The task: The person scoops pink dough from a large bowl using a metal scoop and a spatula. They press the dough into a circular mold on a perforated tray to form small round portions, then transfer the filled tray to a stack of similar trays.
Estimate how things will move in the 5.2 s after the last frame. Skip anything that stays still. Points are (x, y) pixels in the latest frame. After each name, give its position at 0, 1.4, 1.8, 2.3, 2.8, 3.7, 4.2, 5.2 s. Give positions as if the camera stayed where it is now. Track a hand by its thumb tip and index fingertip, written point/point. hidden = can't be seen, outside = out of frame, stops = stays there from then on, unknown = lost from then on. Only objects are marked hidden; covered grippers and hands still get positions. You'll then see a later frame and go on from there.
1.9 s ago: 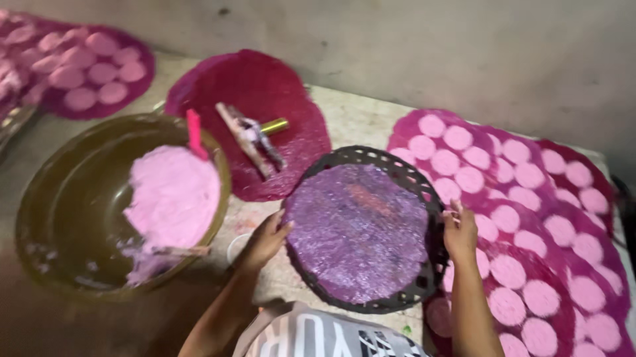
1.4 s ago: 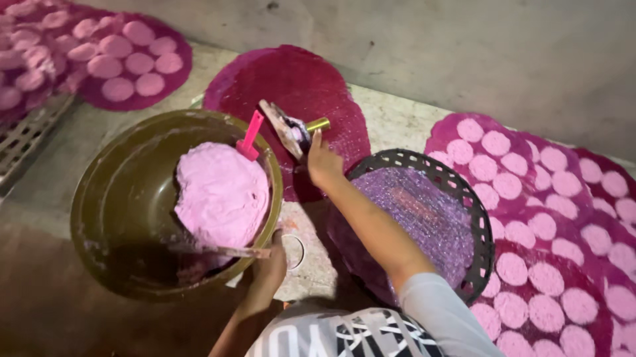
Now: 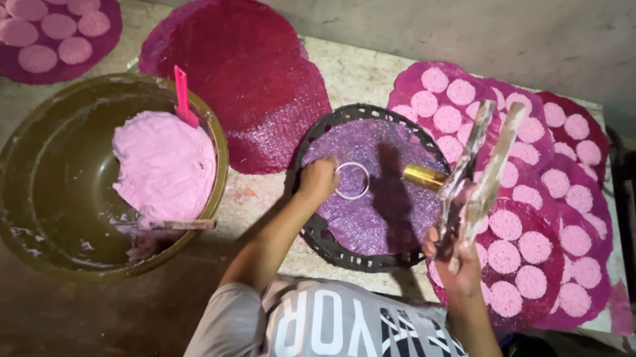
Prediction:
wooden dough press with brass nozzle: (471, 184) (359, 173) (348, 182) (345, 185) (283, 304) (47, 221) (59, 226) (99, 209)
white ring mold: (351, 180) (344, 202) stops
wooden-handled metal spatula: (169, 225) (169, 225) (169, 225) (169, 225) (169, 225) (131, 236) (151, 204) (96, 198)
left hand: (341, 175)/(333, 170) (286, 133)/(302, 149) (275, 141)/(291, 156) (356, 224)/(363, 188) (236, 340)/(256, 306) outside outside (1, 248)/outside
right hand: (462, 247)/(438, 222) (383, 178)/(399, 188) (372, 185)/(382, 199) (387, 217)/(395, 178) outside/(289, 330) (127, 253)/(114, 228) (134, 203)/(138, 198) (59, 221)/(49, 211)

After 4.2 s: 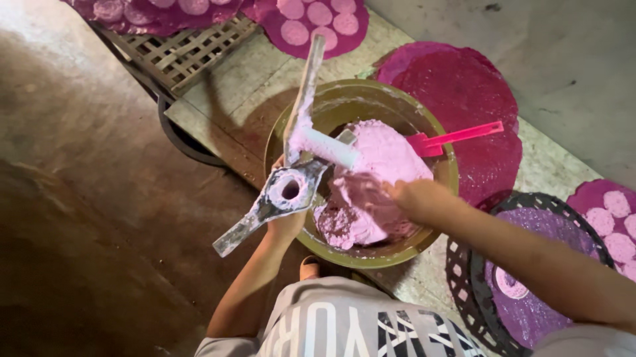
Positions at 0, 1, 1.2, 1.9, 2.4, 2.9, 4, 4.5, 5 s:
wooden dough press with brass nozzle: (293, 174) (330, 179) (328, 191) (309, 173) (323, 182) (315, 179) (306, 171) (280, 138) (291, 128)
wooden-handled metal spatula: (370, 195) (380, 181) (379, 201) (390, 177) (364, 191) (380, 178) (376, 179) (344, 144) (345, 151)
left hand: (314, 176)/(302, 155) (346, 195)/(342, 161) (344, 205)/(342, 184) (324, 184)/(324, 158) (338, 202)/(342, 179) (333, 189)/(337, 168) (318, 179)/(315, 146) (294, 132)/(289, 123) (303, 137)/(300, 112)
right hand: (400, 199)/(397, 194) (417, 203)/(397, 188) (405, 219)/(379, 195) (461, 201)/(428, 174) (394, 199)/(372, 186) (439, 193)/(410, 170) (450, 205)/(417, 178) (408, 186)/(386, 156) (375, 187)/(364, 164)

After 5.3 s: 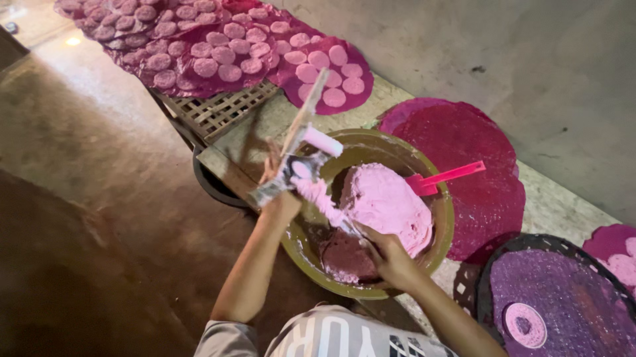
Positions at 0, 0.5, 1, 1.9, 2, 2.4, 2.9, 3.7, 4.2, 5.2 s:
wooden dough press with brass nozzle: (296, 161) (460, 246) outside outside outside outside (631, 342) outside outside (626, 281)
white ring mold: (525, 325) (525, 325) (525, 325) (525, 325) (525, 325) (525, 325) (525, 325) (548, 296) (551, 295) (556, 294)
wooden-handled metal spatula: (338, 218) (355, 248) stops
left hand: (313, 177)/(271, 146) (406, 285)/(428, 270) outside (610, 257)/outside (597, 248)/(623, 257) (590, 241)/(613, 253) (559, 292)/(555, 301) (564, 322)/(571, 266) (604, 242)/outside (560, 208)/(572, 216)
right hand: (373, 253)/(353, 225) (551, 242)/(502, 186) outside outside outside outside outside outside outside outside

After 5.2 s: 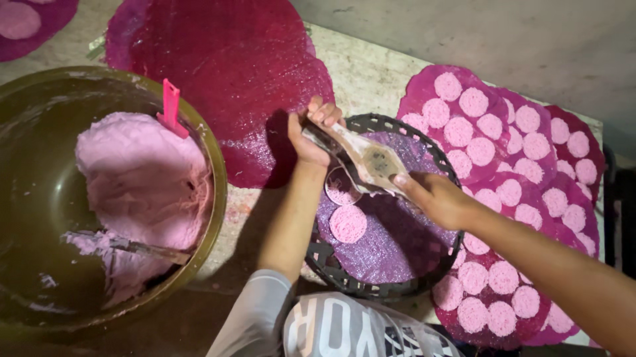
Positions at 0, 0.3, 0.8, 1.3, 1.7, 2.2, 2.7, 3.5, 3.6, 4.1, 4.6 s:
black perforated tray with purple mesh liner: (382, 206) (382, 206) (382, 206) (382, 206) (382, 206) (382, 206) (370, 208) (399, 202) stops
wooden dough press with brass nozzle: (366, 164) (356, 167) (365, 165) (376, 177) (463, 204) (499, 230) (500, 248) (478, 232) (479, 235) (441, 213) (380, 186)
white ring mold: (344, 185) (344, 185) (344, 185) (344, 185) (345, 185) (350, 184) (360, 151) (353, 201) stops
left hand: (295, 111)/(310, 115) (286, 107)/(297, 113) (302, 103)/(311, 112) (316, 140)/(321, 131) (355, 204)/(334, 160) (362, 201)/(342, 160) (323, 134)/(330, 133) (346, 228)/(341, 174) (346, 224)/(346, 174) (362, 218)/(350, 160) (321, 127)/(329, 140)
right hand: (400, 177)/(402, 188) (383, 185)/(378, 197) (395, 179)/(391, 197) (408, 213)/(390, 197) (481, 265)/(441, 225) (506, 285)/(465, 249) (509, 294)/(472, 263) (498, 284)/(455, 251) (497, 287)/(454, 251) (462, 247)/(428, 244) (410, 195)/(410, 225)

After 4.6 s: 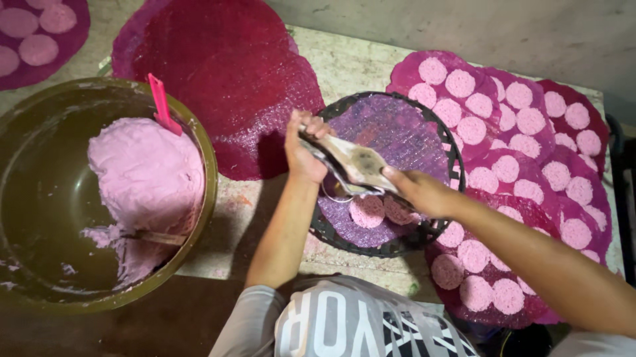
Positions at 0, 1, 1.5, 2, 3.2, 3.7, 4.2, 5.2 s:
black perforated tray with purple mesh liner: (383, 175) (383, 175) (383, 175) (383, 175) (383, 175) (383, 175) (372, 180) (364, 166)
wooden dough press with brass nozzle: (358, 166) (347, 168) (353, 155) (365, 154) (449, 194) (454, 200) (483, 209) (304, 313)
white ring mold: (339, 185) (339, 185) (339, 185) (339, 185) (335, 187) (336, 185) (338, 144) (338, 144)
left hand: (293, 113)/(302, 125) (292, 116)/(295, 132) (299, 105)/(301, 121) (323, 160)/(323, 153) (337, 212)/(337, 159) (340, 211)/(333, 155) (294, 142)/(298, 136) (292, 284)/(311, 281)
right hand: (389, 171)/(396, 201) (373, 171)/(376, 186) (379, 161)/(389, 179) (396, 168)/(397, 186) (466, 234)/(426, 231) (468, 240)/(427, 236) (491, 249)/(446, 241) (358, 354)/(342, 285)

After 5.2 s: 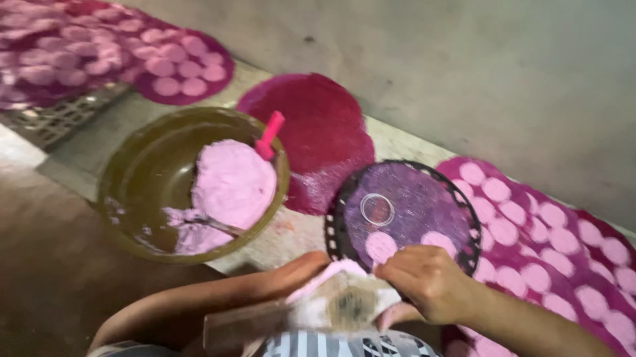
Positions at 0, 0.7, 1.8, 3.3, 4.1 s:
wooden dough press with brass nozzle: (338, 299) (116, 226) (91, 172) (40, 125) (75, 140)
wooden-handled metal spatula: (214, 224) hidden (168, 194) (145, 186) (122, 146)
left hand: (330, 281)/(343, 287) (90, 235)/(98, 219) (105, 182)/(67, 140) (64, 146)/(61, 134) (97, 150)/(95, 156)
right hand: (381, 329)/(381, 273) (210, 248)/(217, 225) (187, 196)/(187, 191) (174, 210)/(174, 222) (151, 173)/(145, 185)

